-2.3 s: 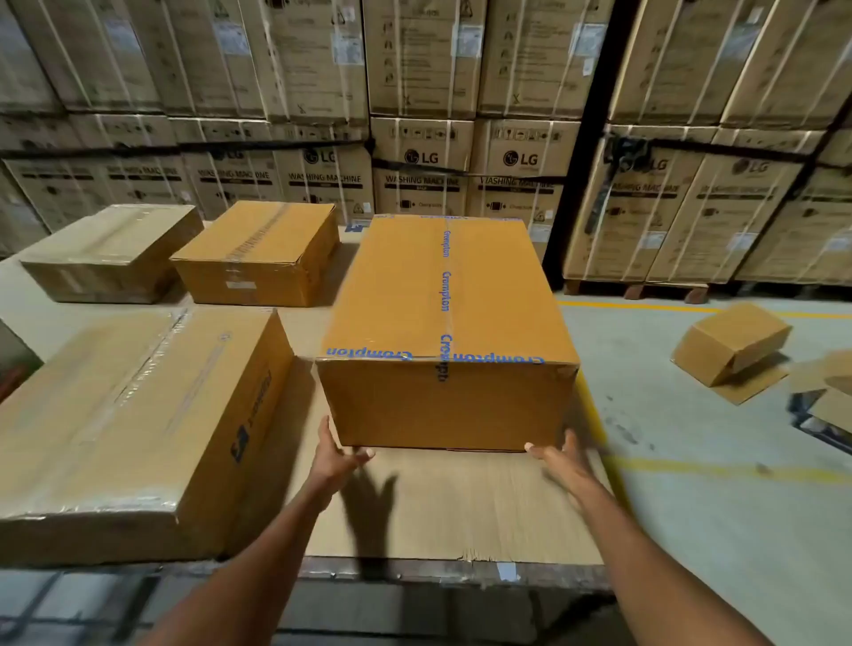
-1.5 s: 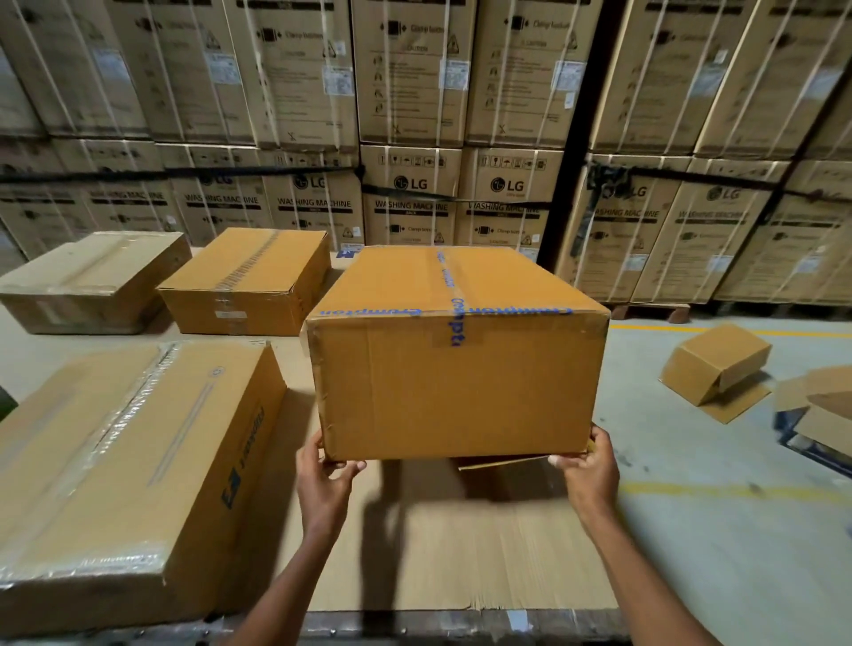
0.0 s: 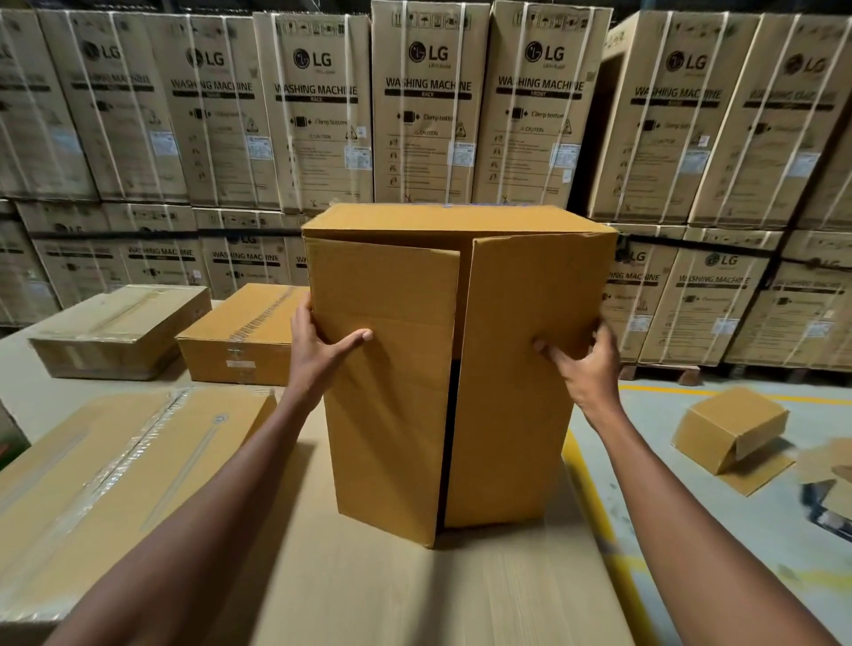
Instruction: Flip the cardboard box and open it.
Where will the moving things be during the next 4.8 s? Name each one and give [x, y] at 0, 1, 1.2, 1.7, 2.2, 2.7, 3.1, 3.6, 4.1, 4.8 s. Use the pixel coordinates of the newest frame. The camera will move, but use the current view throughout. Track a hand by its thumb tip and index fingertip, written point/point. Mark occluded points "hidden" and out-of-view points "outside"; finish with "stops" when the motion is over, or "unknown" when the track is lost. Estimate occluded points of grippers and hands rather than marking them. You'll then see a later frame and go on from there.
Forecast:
large orange cardboard box: [457, 366] [453, 385] [454, 441] [456, 457] [483, 490] [517, 532] [523, 539] [523, 542] [536, 556] [529, 558]
left hand: [371, 329]/[318, 284] [365, 394]/[343, 385] [370, 411]/[358, 418] [358, 452]/[344, 433] [355, 519]/[346, 476] [374, 562]/[353, 510] [377, 566]/[354, 515] [374, 572]/[353, 523] outside [459, 584]/[443, 505]
right hand: [537, 335]/[584, 310] [536, 380]/[553, 385] [535, 404]/[555, 418] [548, 457]/[575, 427] [616, 533]/[618, 483] [672, 580]/[668, 521] [679, 582]/[676, 526] [684, 590]/[680, 533] [576, 610]/[552, 608] [597, 569]/[606, 493]

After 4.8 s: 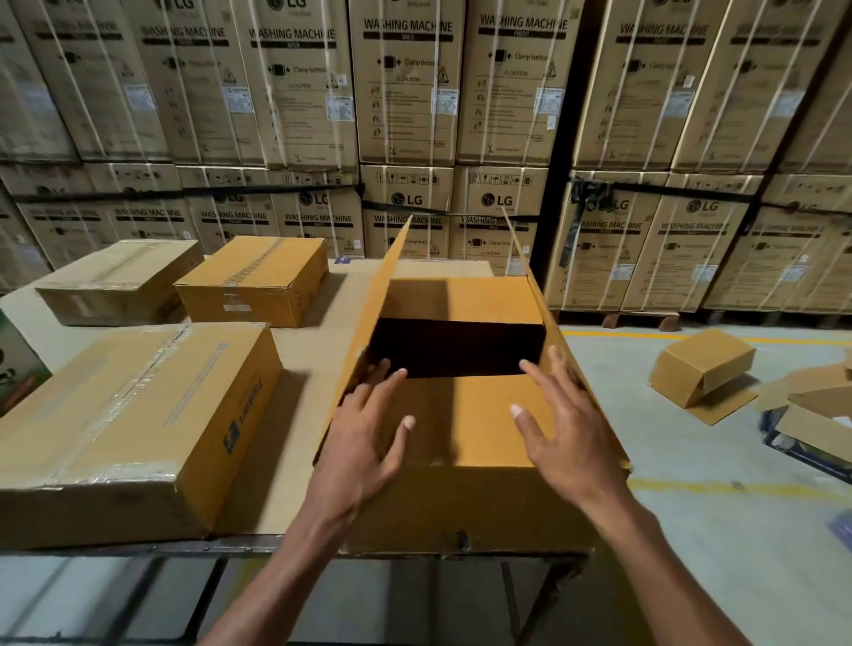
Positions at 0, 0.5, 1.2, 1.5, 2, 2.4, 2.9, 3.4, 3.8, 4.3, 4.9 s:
large orange cardboard box: [463, 400] [476, 398] [471, 404] [463, 411] [474, 400] [476, 406] [464, 405] [471, 410] [459, 429] [459, 407] [461, 414]
left hand: [410, 417]/[399, 366] [422, 420]/[413, 367] [429, 405]/[423, 353] [371, 365]/[362, 324] [345, 426]/[330, 409] [351, 421]/[326, 392] [407, 352]/[397, 357] [387, 332]/[404, 329] [400, 518]/[418, 452] [411, 491]/[406, 482] [444, 450]/[429, 436]
right hand: [513, 404]/[525, 355] [613, 372]/[633, 337] [581, 415]/[599, 418] [538, 382]/[557, 357] [343, 400]/[315, 390] [366, 374]/[355, 346] [497, 345]/[508, 368] [535, 320]/[527, 334] [508, 503]/[487, 428] [487, 491]/[489, 459] [466, 444]/[472, 432]

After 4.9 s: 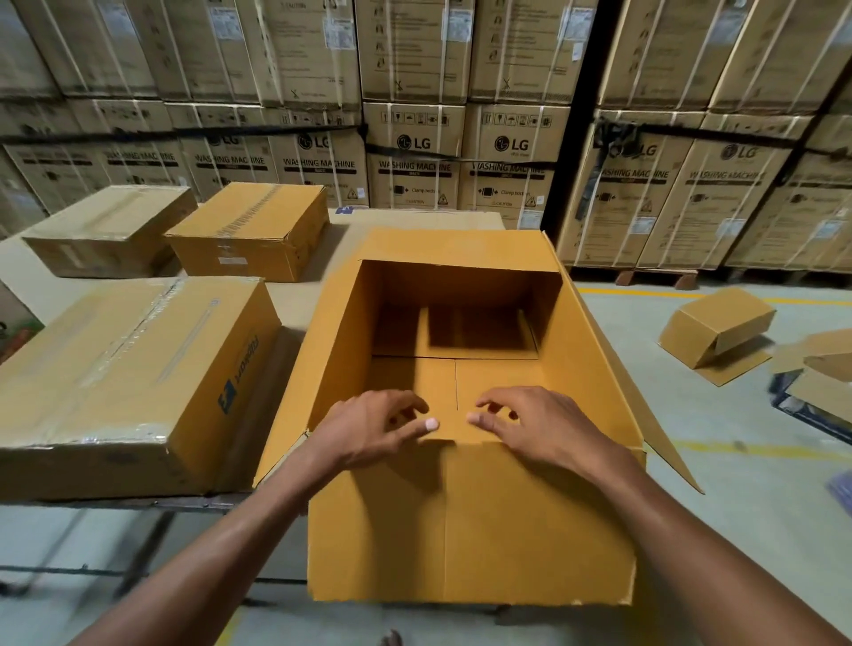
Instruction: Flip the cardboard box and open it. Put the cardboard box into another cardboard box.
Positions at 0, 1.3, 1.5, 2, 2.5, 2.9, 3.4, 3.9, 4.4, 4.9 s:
large orange cardboard box: [463, 380] [456, 341] [456, 353] [459, 358] [465, 377] stops
left hand: [441, 425]/[428, 405] [415, 247]/[415, 223] [407, 244]/[411, 234] [410, 253]/[410, 221] [377, 306]/[370, 287] [362, 398]/[355, 375] [312, 430]/[313, 398] [4, 531]/[28, 500] outside outside
right hand: [466, 417]/[474, 402] [477, 253]/[480, 221] [490, 249]/[482, 234] [484, 253]/[490, 224] [525, 308]/[530, 297] [525, 386]/[524, 387] [462, 421]/[458, 414] [145, 472]/[136, 475] [124, 419]/[135, 400] [153, 385]/[202, 359]

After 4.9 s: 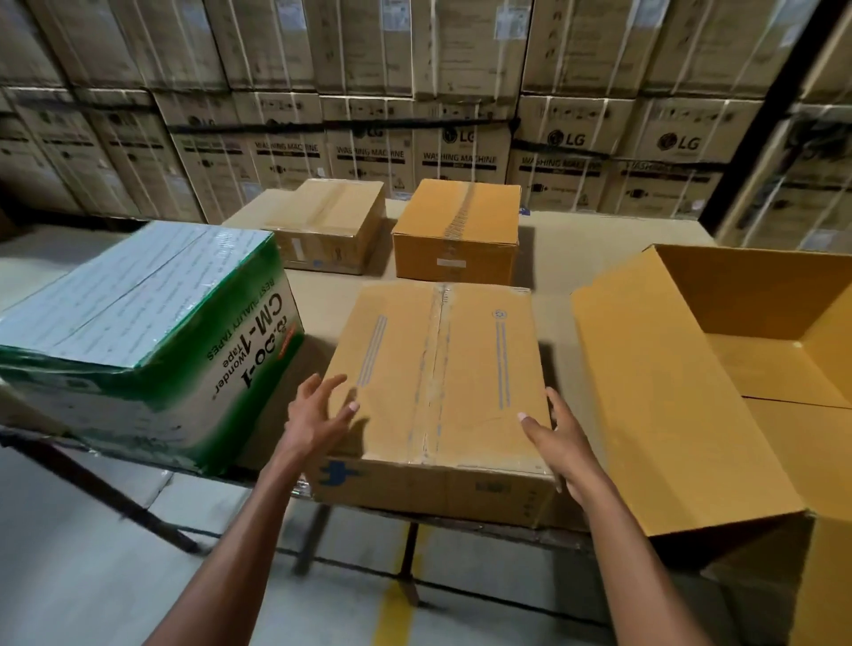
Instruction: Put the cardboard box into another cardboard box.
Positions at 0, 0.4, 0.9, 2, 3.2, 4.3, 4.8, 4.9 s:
tan Flipkart cardboard box: [437, 400] [444, 397] [449, 398] [452, 342] [408, 373] [404, 410] [438, 408] [448, 405]
left hand: [356, 406]/[347, 375] [349, 405]/[327, 371] [346, 420]/[338, 407] [413, 258]/[433, 248] [333, 356]/[348, 349] [278, 440]/[261, 409] [317, 428]/[302, 396] [333, 423]/[319, 391]
right hand: [521, 410]/[549, 383] [518, 411]/[546, 391] [522, 418]/[543, 405] [362, 386]/[383, 347] [502, 434]/[510, 434] [528, 441]/[536, 461] [563, 456]/[569, 451] [580, 461]/[585, 458]

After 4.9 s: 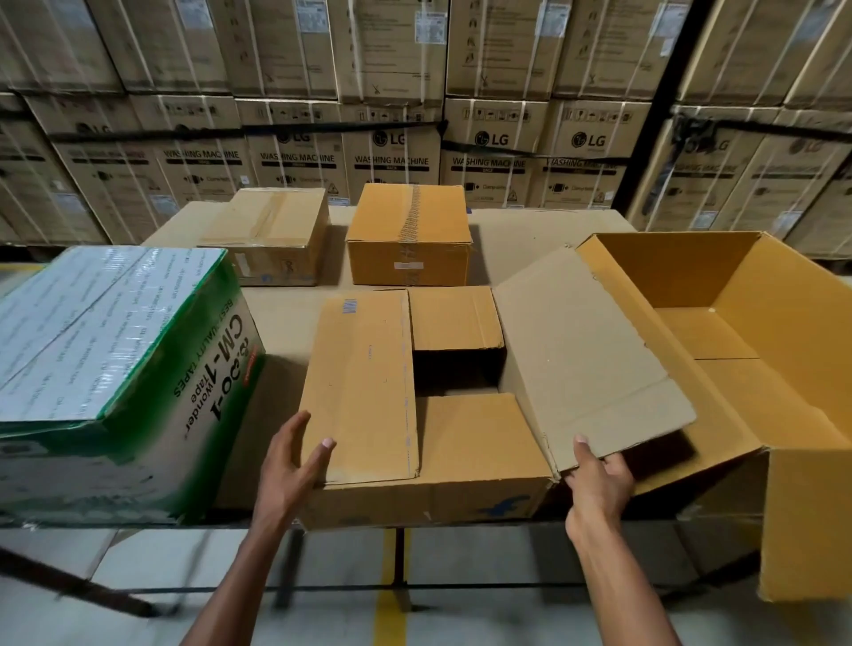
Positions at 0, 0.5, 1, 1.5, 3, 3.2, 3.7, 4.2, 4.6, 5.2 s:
tan Flipkart cardboard box: [429, 406] [427, 404] [422, 404] [411, 402] [423, 402] [420, 405] [421, 421] [419, 420] [421, 415] [417, 375]
left hand: [332, 442]/[307, 412] [455, 427]/[439, 386] [482, 435]/[464, 395] [352, 380]/[319, 350] [387, 434]/[403, 411] [396, 486]/[400, 439] [384, 528]/[394, 478] [407, 494]/[390, 491] [411, 391]/[410, 373] [404, 293]/[390, 251]
right hand: [577, 438]/[579, 434] [596, 457]/[637, 478] [533, 434]/[554, 406] [514, 427]/[529, 400] [491, 421]/[476, 408] [478, 479]/[464, 443] [469, 519]/[470, 501] [443, 516]/[446, 481] [423, 399]/[431, 373] [434, 299]/[437, 248]

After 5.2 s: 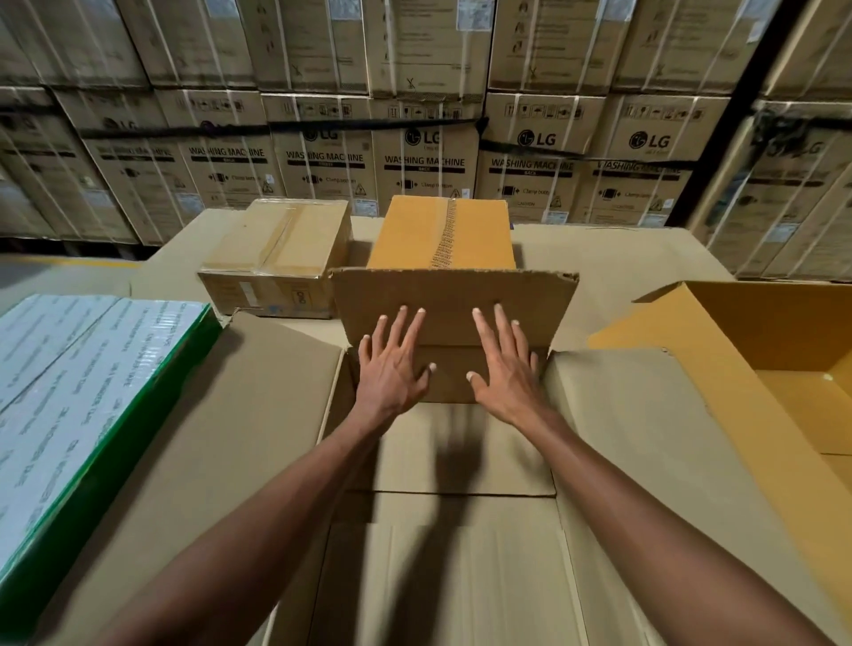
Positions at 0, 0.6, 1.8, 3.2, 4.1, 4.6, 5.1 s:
tan Flipkart cardboard box: [446, 486] [443, 481] [444, 616] [466, 645] [458, 562] [453, 568] [456, 580]
left hand: [433, 365]/[418, 310] [421, 379]/[412, 343] outside/[274, 618] [240, 561]/[264, 493] [257, 425]/[272, 389] [223, 457]/[261, 401] [230, 463]/[265, 409]
right hand: [472, 374]/[480, 310] [477, 388]/[476, 341] outside/[674, 626] [719, 530]/[697, 499] [640, 416]/[613, 380] [657, 422]/[624, 369] [666, 438]/[630, 405]

